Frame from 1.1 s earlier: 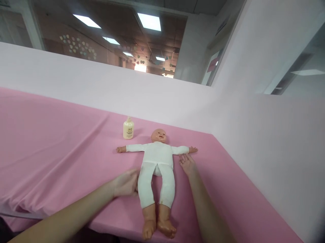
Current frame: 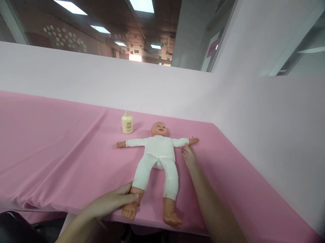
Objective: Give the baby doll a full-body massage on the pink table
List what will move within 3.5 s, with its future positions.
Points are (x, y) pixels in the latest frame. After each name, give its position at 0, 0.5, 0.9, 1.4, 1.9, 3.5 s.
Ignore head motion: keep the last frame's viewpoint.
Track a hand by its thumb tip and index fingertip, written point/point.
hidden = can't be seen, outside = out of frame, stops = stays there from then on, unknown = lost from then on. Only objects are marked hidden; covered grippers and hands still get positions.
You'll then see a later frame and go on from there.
left hand: (138, 194)/(142, 194) (152, 146)/(156, 153) (144, 149)/(150, 157) (128, 191)/(139, 195) (125, 167)/(134, 175) (132, 172)/(135, 180)
right hand: (185, 142)/(187, 138) (169, 149)/(169, 141) (170, 147)/(171, 140) (188, 142)/(187, 143) (184, 140)/(188, 136) (186, 140)/(188, 137)

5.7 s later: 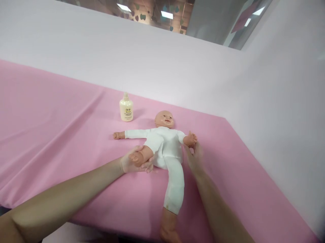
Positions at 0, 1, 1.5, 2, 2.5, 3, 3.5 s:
left hand: (143, 145)/(147, 162) (121, 202)/(141, 201) (127, 198)/(140, 197) (147, 145)/(152, 160) (134, 160)/(142, 178) (117, 213)/(135, 219) unknown
right hand: (185, 143)/(188, 136) (201, 139)/(202, 135) (201, 140)/(201, 138) (176, 147)/(177, 139) (181, 144)/(182, 136) unknown

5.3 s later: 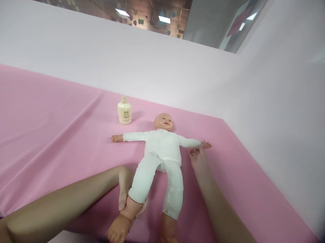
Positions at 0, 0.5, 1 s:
left hand: (120, 209)/(133, 220) (139, 148)/(142, 167) (149, 148)/(153, 163)
right hand: (201, 143)/(198, 141) (192, 142)/(193, 137) (172, 152)/(172, 145)

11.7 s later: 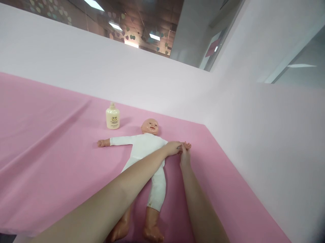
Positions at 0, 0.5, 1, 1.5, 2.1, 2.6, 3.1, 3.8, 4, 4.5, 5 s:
baby doll in white outfit: (148, 153) (148, 153) (149, 153) (149, 152) (146, 153) (144, 153) (143, 153) (142, 155) (140, 155) (142, 155) (139, 154)
left hand: (182, 149)/(186, 146) (180, 145)/(182, 143) (137, 146)/(137, 142) (120, 137)/(123, 137) (120, 128)/(120, 131) (129, 142)/(131, 142) (126, 138)/(125, 144) (104, 126)/(104, 133) (103, 126)/(104, 133) (127, 153)/(130, 156) (141, 223)/(145, 208)

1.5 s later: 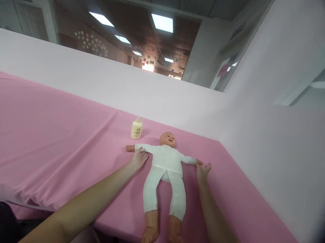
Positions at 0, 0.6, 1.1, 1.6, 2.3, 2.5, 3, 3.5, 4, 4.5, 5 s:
left hand: (143, 147)/(145, 148) (145, 139)/(145, 142) (153, 153)/(154, 152) (151, 148)/(149, 154) (131, 136)/(131, 143) (131, 136)/(131, 142) (154, 161)/(155, 165) (169, 227)/(173, 212) (162, 240)/(157, 230) (163, 242)/(158, 240) (170, 231)/(163, 231)
right hand: (196, 160)/(210, 162) (184, 155)/(187, 146) (149, 154)/(145, 147) (146, 157)/(146, 152) (151, 183)/(146, 177) (153, 195)/(145, 183) (155, 206)/(146, 198) unknown

